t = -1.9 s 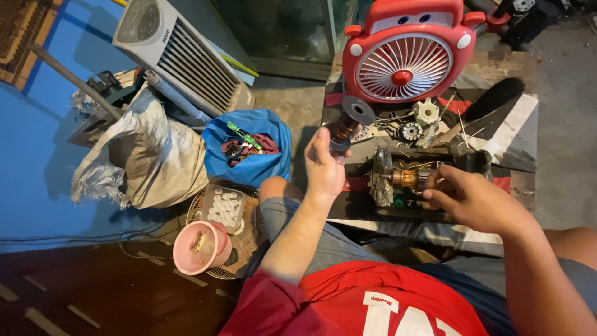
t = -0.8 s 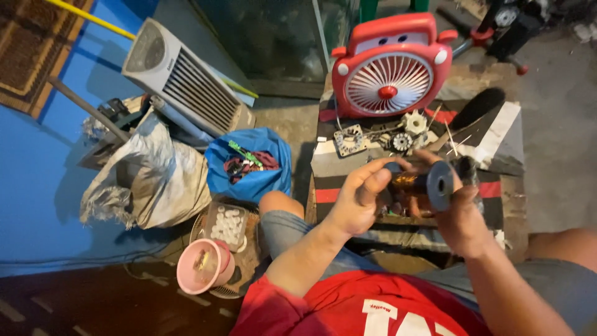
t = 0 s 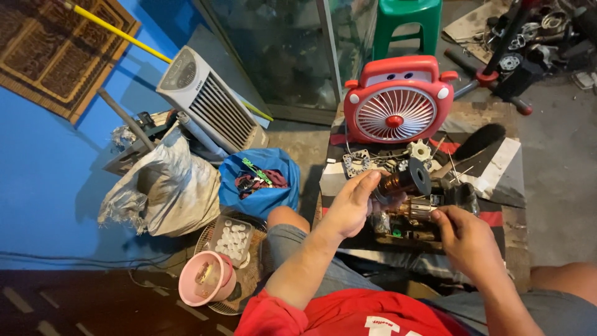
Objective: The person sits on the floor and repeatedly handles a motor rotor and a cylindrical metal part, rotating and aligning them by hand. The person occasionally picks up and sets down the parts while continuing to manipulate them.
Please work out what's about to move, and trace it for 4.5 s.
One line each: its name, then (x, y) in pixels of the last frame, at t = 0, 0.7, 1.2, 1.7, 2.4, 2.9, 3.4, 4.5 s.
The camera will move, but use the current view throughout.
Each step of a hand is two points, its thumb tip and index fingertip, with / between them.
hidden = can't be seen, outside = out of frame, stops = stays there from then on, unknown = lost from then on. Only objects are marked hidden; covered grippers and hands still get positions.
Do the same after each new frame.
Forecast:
black spool of copper wire: (400, 182) (400, 181) (415, 191) (398, 192) (402, 207) (418, 191) (409, 180) (410, 196)
left hand: (377, 172)/(393, 178) (375, 176)/(390, 178) (389, 183)/(405, 182) (396, 199)/(384, 184) (390, 216)/(388, 197) (409, 192)/(409, 183) (405, 187)/(396, 174) (404, 203)/(403, 188)
right hand: (437, 215)/(435, 219) (467, 207)/(462, 207) (447, 207)/(447, 184) (419, 226)/(419, 227) (426, 217)/(417, 220) (442, 184)/(443, 180) (432, 210)/(429, 203) (434, 212)/(436, 208)

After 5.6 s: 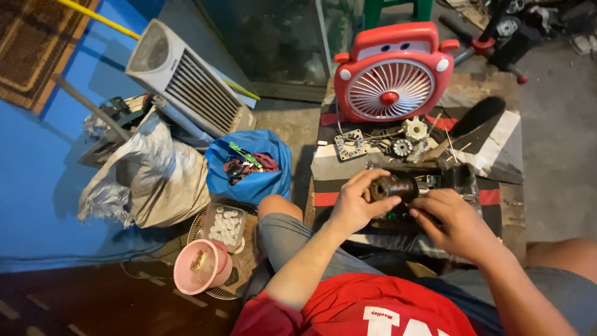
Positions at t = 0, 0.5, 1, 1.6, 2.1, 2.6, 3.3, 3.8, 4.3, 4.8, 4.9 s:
black spool of copper wire: (394, 188) (396, 194) (392, 167) (378, 158) (383, 163) (353, 154) (352, 150) (359, 154) (371, 163) stops
left hand: (396, 202)/(389, 175) (380, 182)/(388, 182) (372, 163)/(378, 163) (355, 164)/(364, 164) (348, 160)/(377, 158) (320, 154)/(367, 158) (324, 150)/(355, 152) (332, 154)/(362, 154) (342, 162)/(364, 160) (345, 167)/(365, 160) (340, 163)/(364, 161)
right hand: (414, 215)/(412, 206) (416, 187)/(408, 189) (413, 185)/(411, 183) (419, 202)/(412, 186) (404, 183)/(408, 182) (390, 188)/(391, 186) (437, 195)/(432, 188) (445, 189)/(436, 184) (446, 171)/(447, 193) (437, 191)/(435, 184) (431, 187)/(431, 184)

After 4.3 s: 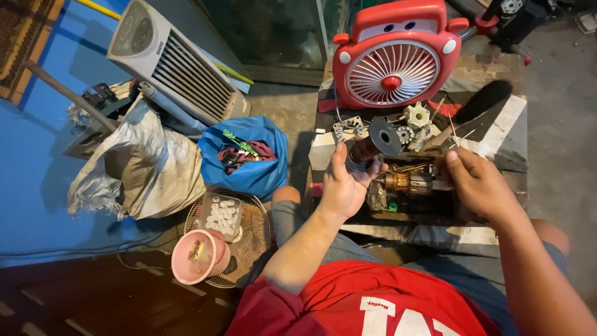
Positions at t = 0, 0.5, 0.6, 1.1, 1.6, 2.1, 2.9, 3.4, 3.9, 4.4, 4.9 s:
black spool of copper wire: (371, 147) (375, 150) (370, 150) (347, 143) (340, 140) (334, 140) (333, 139) (334, 140) (341, 141) (333, 140) (333, 140)
left hand: (340, 146)/(364, 143) (343, 151)/(364, 144) (339, 147)/(364, 144) (319, 142)/(346, 139) (310, 140)/(334, 134) (302, 141)/(329, 137) (303, 141)/(331, 139) (305, 143)/(328, 136) (312, 143)/(332, 139) (305, 140)/(331, 139) (306, 140)/(332, 138)
right hand: (450, 154)/(449, 177) (439, 175)/(437, 167) (433, 171)/(433, 167) (425, 172)/(423, 180) (442, 180)/(444, 181) (420, 160)/(418, 160) (421, 157)/(413, 127) (428, 183)/(430, 184) (447, 174)/(426, 148) (431, 184)/(431, 186) (410, 165)/(406, 135)

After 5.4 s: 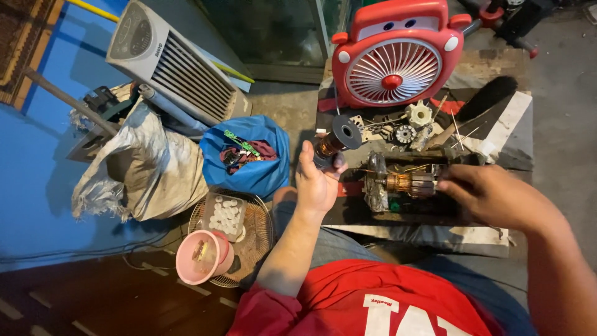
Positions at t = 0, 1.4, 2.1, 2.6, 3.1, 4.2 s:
black spool of copper wire: (334, 142) (339, 145) (333, 144) (332, 159) (379, 167) (425, 169)
left hand: (307, 143)/(329, 139) (311, 146)/(330, 142) (303, 148)/(324, 141) (297, 155)/(327, 147) (348, 162)/(364, 154) (416, 186)/(406, 158)
right hand: (441, 187)/(446, 190) (458, 179)/(439, 174) (446, 181)/(438, 176) (552, 161)/(555, 149) unknown

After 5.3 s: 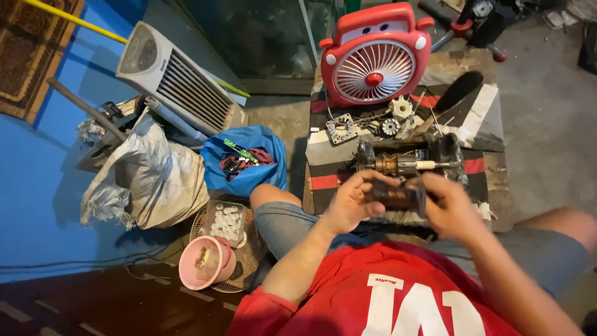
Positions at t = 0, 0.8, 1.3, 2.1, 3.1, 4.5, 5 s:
black spool of copper wire: (398, 196) (386, 192) (378, 184) (388, 231) (362, 158) (392, 159) (396, 168)
left hand: (388, 208)/(389, 177) (380, 217)/(376, 186) (371, 207)/(369, 178) (383, 250)/(396, 217) (359, 173)/(352, 159) (374, 155)/(380, 159) (380, 164)/(379, 163)
right hand: (411, 193)/(407, 192) (391, 230)/(389, 231) (395, 232)/(394, 231) (414, 234)/(413, 233) (395, 194)/(388, 191) (412, 173)/(408, 168) (423, 175)/(414, 172)

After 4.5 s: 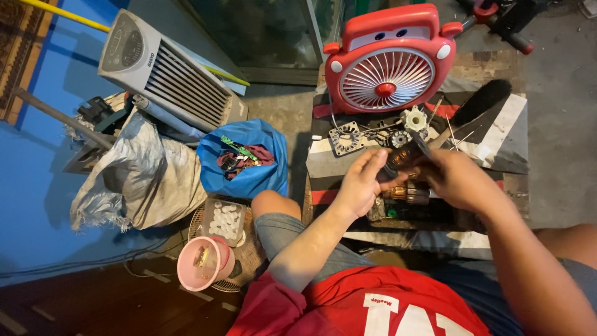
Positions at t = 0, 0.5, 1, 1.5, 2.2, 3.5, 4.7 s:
black spool of copper wire: (404, 157) (407, 165) (401, 167) (398, 173) (372, 152) (398, 169) (420, 162)
left hand: (384, 153)/(391, 156) (391, 162)/(389, 159) (384, 166)/(383, 163) (380, 174)/(381, 168) (353, 161)/(355, 151) (405, 189)/(391, 160) (414, 169)/(401, 157)
right hand: (425, 172)/(420, 166) (436, 174)/(426, 169) (429, 176)/(430, 175) (429, 183)/(427, 184) (401, 187)/(403, 191) (414, 193)/(409, 191) (431, 182)/(432, 166)

